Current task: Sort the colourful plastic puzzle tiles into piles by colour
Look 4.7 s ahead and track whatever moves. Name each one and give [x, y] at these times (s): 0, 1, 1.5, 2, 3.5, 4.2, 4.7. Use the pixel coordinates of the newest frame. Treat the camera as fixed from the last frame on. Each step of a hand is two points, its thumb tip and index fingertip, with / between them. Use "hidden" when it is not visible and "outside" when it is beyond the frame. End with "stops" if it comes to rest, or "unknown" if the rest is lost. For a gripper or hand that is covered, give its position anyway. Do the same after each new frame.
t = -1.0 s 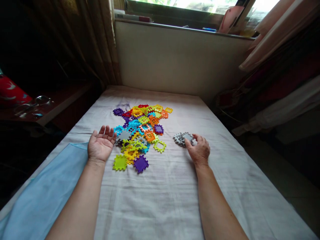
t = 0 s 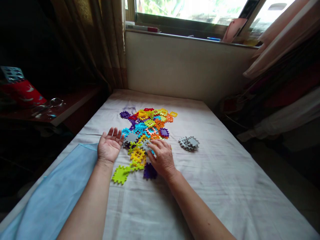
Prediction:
grey cut-out square tile: [146, 145] [178, 134] [183, 142] [187, 141] stops
grey solid square tile: [131, 138] [131, 138] [131, 138] [131, 138] [189, 140] [192, 139] hidden
grey open frame tile: hidden hidden hidden hidden [123, 139] [143, 135] [179, 133]
left hand: [105, 132]/[111, 130] [105, 132]/[112, 129] [105, 132]/[112, 129] [106, 132]/[112, 130] [126, 142]/[126, 136] [147, 144]/[144, 131] [150, 150]/[149, 142]
right hand: [146, 152]/[145, 148] [181, 137]/[179, 136] [190, 140]/[188, 139] [159, 141]/[157, 141] [196, 137]/[194, 137] [164, 138]/[162, 138] [184, 134]/[180, 134]

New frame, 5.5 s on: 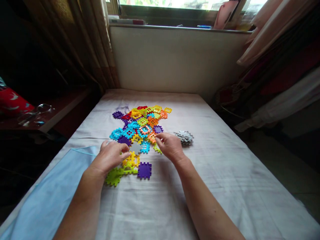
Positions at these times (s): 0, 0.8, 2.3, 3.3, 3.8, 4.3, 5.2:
grey solid square tile: [135, 148] [177, 131] [193, 131] [193, 131] [193, 131] [193, 131] hidden
grey puzzle tile: hidden hidden hidden hidden [139, 138] [142, 138] [183, 130]
heap of mixed colourful tiles: [139, 132] [139, 132] [138, 131] [136, 141] stops
left hand: [129, 153]/[128, 154] [132, 150]/[132, 153] [112, 136]/[111, 131] [117, 137]/[120, 140] [117, 137]/[118, 147] stops
right hand: [158, 138]/[156, 139] [179, 130]/[177, 130] [148, 131]/[152, 124] [152, 125]/[152, 124] [140, 140]/[135, 139] [141, 141]/[140, 139] [187, 129]/[184, 128]

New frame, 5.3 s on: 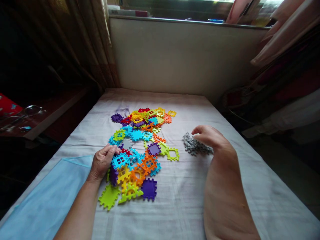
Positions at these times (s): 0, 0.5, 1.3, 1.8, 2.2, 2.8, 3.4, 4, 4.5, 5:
grey solid square tile: [127, 143] [127, 143] [128, 143] [180, 135] hidden hidden hidden hidden hidden hidden
pile of grey tiles: [197, 145] [197, 145] [197, 145] [197, 145] [204, 144] [201, 122] [205, 120] stops
heap of mixed colourful tiles: [137, 150] [137, 150] [137, 150] [137, 150] [137, 150] [137, 150] [137, 150] [142, 144] stops
left hand: [116, 147]/[117, 155] [114, 146]/[116, 155] [114, 146]/[116, 154] [114, 146]/[117, 151] [115, 148]/[117, 151] [116, 147]/[117, 152] [117, 147]/[119, 149] [146, 175]/[133, 152] [133, 184]/[133, 170] [137, 190]/[141, 177]
right hand: [195, 137]/[191, 135] [138, 143]/[134, 142] [130, 146]/[129, 139] [183, 132]/[182, 132] [182, 146]/[181, 137] [187, 122]/[188, 118] [174, 133]/[175, 125] [158, 165]/[158, 152] [153, 181]/[149, 169] [154, 180]/[151, 174]

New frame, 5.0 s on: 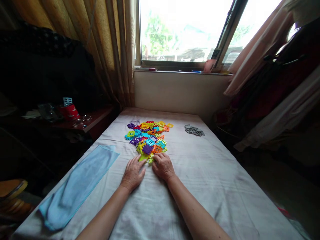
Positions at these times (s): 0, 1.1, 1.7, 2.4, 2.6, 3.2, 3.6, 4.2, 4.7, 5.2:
blue cut-out square tile: hidden [161, 145] [163, 143] [177, 140] [179, 141] [179, 141] [179, 141] [179, 141] [179, 141] hidden
lime green triangle tile: hidden hidden hidden [151, 152] [154, 152] [176, 148] stops
blue window square tile: hidden [151, 136] [151, 136] [151, 136] [151, 136] [151, 136] [151, 136] [147, 138] [160, 136] [179, 140]
left hand: [142, 168]/[146, 161] [148, 158]/[154, 154] [146, 156]/[146, 151] [150, 158]/[149, 153] [154, 160]/[152, 153] [148, 154]/[148, 150] [135, 148]/[135, 145] stops
right hand: [154, 162]/[152, 159] [165, 145]/[165, 146] [168, 142]/[168, 144] [173, 142]/[174, 144] [157, 156]/[158, 159] [179, 149]/[178, 151] [182, 149]/[181, 150] [146, 147]/[146, 137] [159, 140]/[162, 134] [179, 143]/[183, 140]

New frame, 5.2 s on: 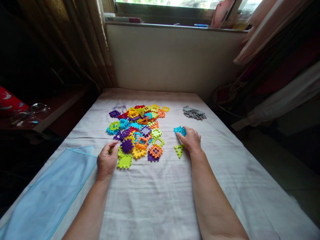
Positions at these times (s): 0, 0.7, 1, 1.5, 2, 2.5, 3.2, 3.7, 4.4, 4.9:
lime green open frame tile: [158, 142] [159, 142] [163, 143] [180, 146] [179, 148] [178, 149] hidden hidden hidden hidden
lime green cut-out square tile: [156, 133] [156, 133] [156, 133] [156, 133] [157, 134] [169, 134] [178, 148] [178, 148] hidden hidden
lime green solid square tile: hidden hidden hidden hidden hidden [155, 134] [155, 134] [156, 134] [176, 145] [178, 147]
right hand: [178, 133]/[183, 128] [161, 140]/[162, 141] [166, 139]/[166, 139] [182, 144]/[182, 145] [160, 137]/[159, 129] [172, 139]/[169, 137] [173, 143]/[173, 142] [155, 138]/[156, 136] [177, 149]/[176, 141] [184, 142]/[182, 139]

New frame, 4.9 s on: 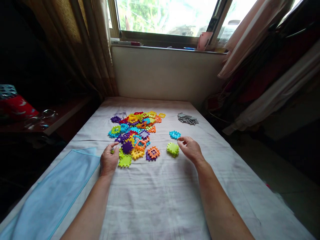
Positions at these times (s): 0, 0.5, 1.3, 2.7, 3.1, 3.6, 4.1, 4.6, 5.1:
lime green solid square tile: [173, 148] [173, 148] [173, 148] [173, 148] [173, 148] [173, 148] [173, 148] [173, 148] [182, 146]
blue open frame tile: hidden hidden hidden [164, 131] [176, 133] stops
blue puzzle tile: hidden hidden hidden [152, 146] [152, 146] [152, 146] [155, 143] [170, 134] [171, 135]
left hand: [117, 147]/[117, 143] [115, 135]/[111, 131] [139, 128]/[138, 124] [133, 156]/[135, 152] stops
right hand: [179, 143]/[177, 141] [183, 139]/[181, 139] [181, 139]/[180, 139] [166, 132]/[167, 132] [181, 132]/[182, 131] [159, 141]/[159, 141] [156, 145]/[159, 141] [168, 140]/[169, 138] [179, 146]/[178, 147]

